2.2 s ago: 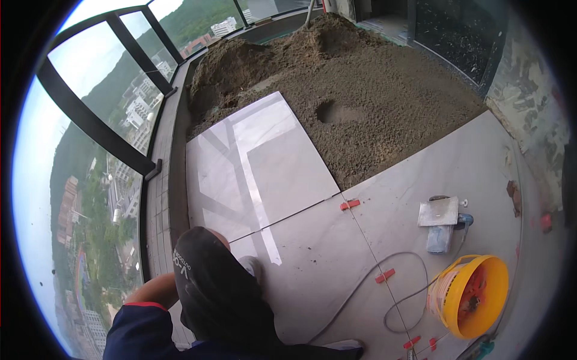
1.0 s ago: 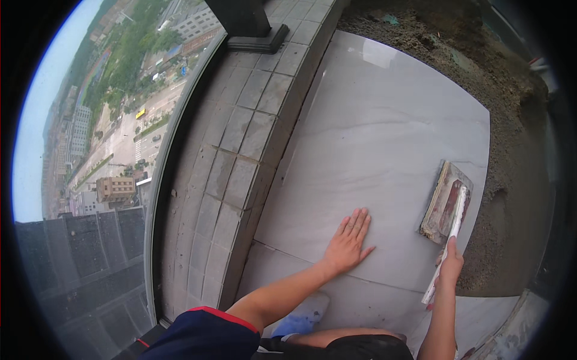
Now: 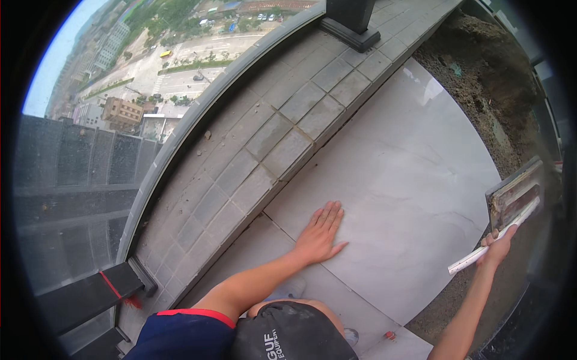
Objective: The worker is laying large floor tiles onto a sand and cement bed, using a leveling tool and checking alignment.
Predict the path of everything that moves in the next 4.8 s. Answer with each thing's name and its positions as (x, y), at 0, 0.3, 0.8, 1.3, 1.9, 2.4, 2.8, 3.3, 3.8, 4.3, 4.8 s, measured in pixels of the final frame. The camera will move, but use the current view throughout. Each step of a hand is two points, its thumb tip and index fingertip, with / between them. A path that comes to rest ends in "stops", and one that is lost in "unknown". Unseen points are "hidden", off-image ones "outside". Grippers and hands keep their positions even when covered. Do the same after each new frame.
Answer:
red tile beater with white handle: (516, 198) (414, 187) (447, 177) (430, 167) (408, 179) (418, 203) (395, 210) (386, 209) (386, 198) (386, 198) (395, 218)
left hand: (346, 242)/(339, 209) (341, 242)/(333, 210) (368, 196)/(360, 160) (363, 194)/(355, 157) (350, 180)/(351, 145) (359, 198)/(359, 172) (355, 195)/(355, 168) (353, 185)/(352, 158) (344, 178)/(342, 149) (336, 182)/(334, 150) (358, 196)/(350, 170)
right hand: (515, 223)/(501, 224) (422, 205)/(410, 223) (464, 198)/(447, 211) (447, 175)/(432, 189) (425, 211)/(409, 226) (429, 267)/(410, 270) (419, 266)/(398, 272) (398, 267)/(385, 268) (393, 323)/(392, 323) (417, 320)/(416, 319) (410, 264)/(398, 265)

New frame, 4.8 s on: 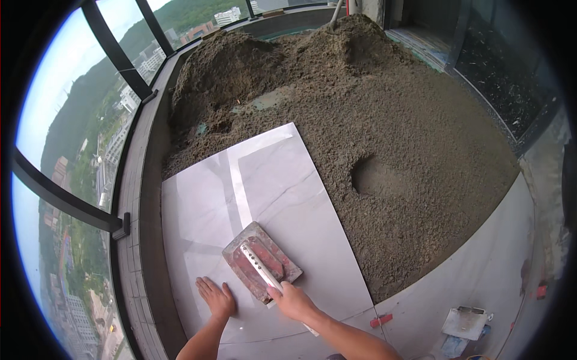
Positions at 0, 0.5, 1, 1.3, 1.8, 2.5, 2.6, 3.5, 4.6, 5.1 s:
red tile beater with white handle: (261, 264) (282, 201) (254, 203) (216, 176) (218, 186) (224, 222) (227, 221) (234, 270) (250, 271) (280, 265)
left hand: (223, 285)/(202, 280) (233, 288)/(209, 277) (224, 278)/(201, 264) (222, 281)/(200, 269) (223, 279)/(201, 267) (223, 287)/(205, 271) (224, 292)/(206, 277) unknown
right hand: (269, 288)/(281, 291) (276, 214)/(286, 228) (245, 220)/(259, 229) (205, 206)/(219, 222) (205, 209)/(217, 225) (213, 232)/(229, 246) (215, 234)/(230, 250) (229, 281)/(247, 294) (245, 289)/(261, 303) (283, 303)/(293, 311)

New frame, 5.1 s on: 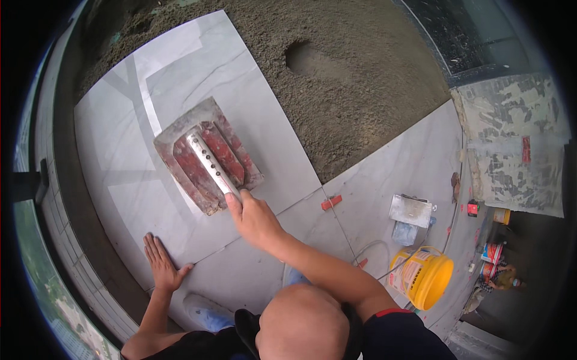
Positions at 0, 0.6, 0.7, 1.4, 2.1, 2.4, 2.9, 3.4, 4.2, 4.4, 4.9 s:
red tile beater with white handle: (207, 158) (206, 165) (211, 162) (208, 167) (176, 95) (177, 150) (182, 183) (134, 114) (157, 133) (173, 164) (176, 120)
right hand: (226, 192)/(236, 204) (223, 181)/(235, 194) (224, 175)/(239, 192) (227, 188)/(240, 207) (225, 108)/(233, 135) (198, 153)/(216, 171) (203, 190)/(226, 198) (170, 127)/(190, 152) (180, 136)/(199, 155) (191, 171)/(211, 188) (197, 158)/(212, 180)

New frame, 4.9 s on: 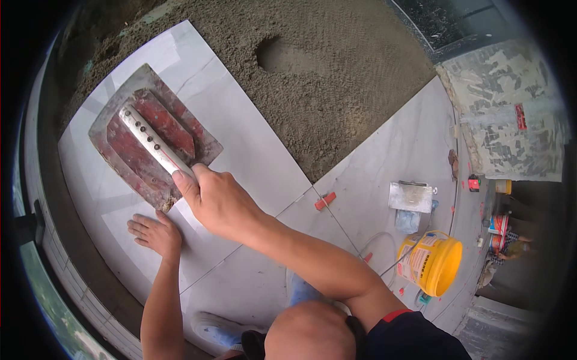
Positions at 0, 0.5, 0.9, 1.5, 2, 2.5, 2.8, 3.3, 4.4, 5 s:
red tile beater with white handle: (154, 140) (188, 119) (200, 168) (203, 159) (153, 27) (152, 34) (146, 103) (100, 69) (99, 134) (120, 70)
left hand: (157, 211)/(132, 217) (154, 213)/(129, 219) (147, 213)/(123, 218) (159, 203)/(136, 197) (170, 202)/(141, 192) (175, 199)/(144, 191) (146, 201)/(119, 199) (144, 195)/(118, 196) (149, 191)/(123, 190) (144, 204)/(115, 201)
right hand: (180, 178)/(201, 197) (216, 166)/(224, 184) (204, 190)/(211, 204) (225, 191)/(233, 206) (178, 83)/(190, 106) (166, 75)/(180, 96) (161, 119)/(176, 137) (122, 93)/(138, 104) (109, 126)/(124, 137) (139, 69)/(152, 89)

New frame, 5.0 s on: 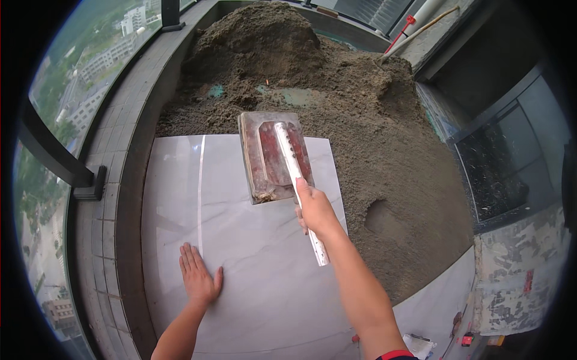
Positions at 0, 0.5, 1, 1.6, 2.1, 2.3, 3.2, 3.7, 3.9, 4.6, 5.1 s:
red tile beater with white handle: (277, 158) (297, 140) (265, 175) (305, 278) (301, 288) (307, 278) (289, 270) (327, 250) (289, 279) (265, 237) (278, 252)
left hand: (219, 269)/(192, 247) (222, 267)/(194, 246) (210, 262)/(188, 243) (225, 290)/(203, 275) (218, 293)/(199, 279) (211, 292)/(191, 277) (271, 323)/(249, 295) (281, 336)/(260, 302) (276, 337)/(255, 303) (284, 341)/(251, 313) (276, 328)/(243, 300)
right hand: (300, 181)/(294, 199) (310, 180)/(301, 200) (289, 235)/(288, 254) (319, 308)/(318, 316) (322, 316)/(320, 325) (339, 333)/(330, 342) (311, 300)/(304, 311) (347, 310)/(336, 317) (313, 312)/(306, 320) (303, 309)/(298, 308) (303, 281)/(297, 290)

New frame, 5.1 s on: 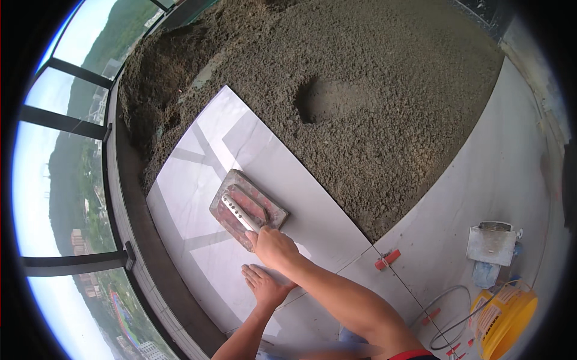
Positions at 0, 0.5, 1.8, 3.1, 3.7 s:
red tile beater with white handle: (247, 211) (234, 188) (216, 199) (265, 205) (265, 205)
left hand: (296, 281)/(251, 268) (302, 281)/(253, 268) (289, 285)/(255, 261) (267, 274)/(243, 237) (255, 276)/(244, 235)
right hand: (248, 231)/(264, 240) (225, 203)/(241, 214) (239, 247)/(256, 251) (492, 339)/(484, 333) (485, 340)/(486, 331)

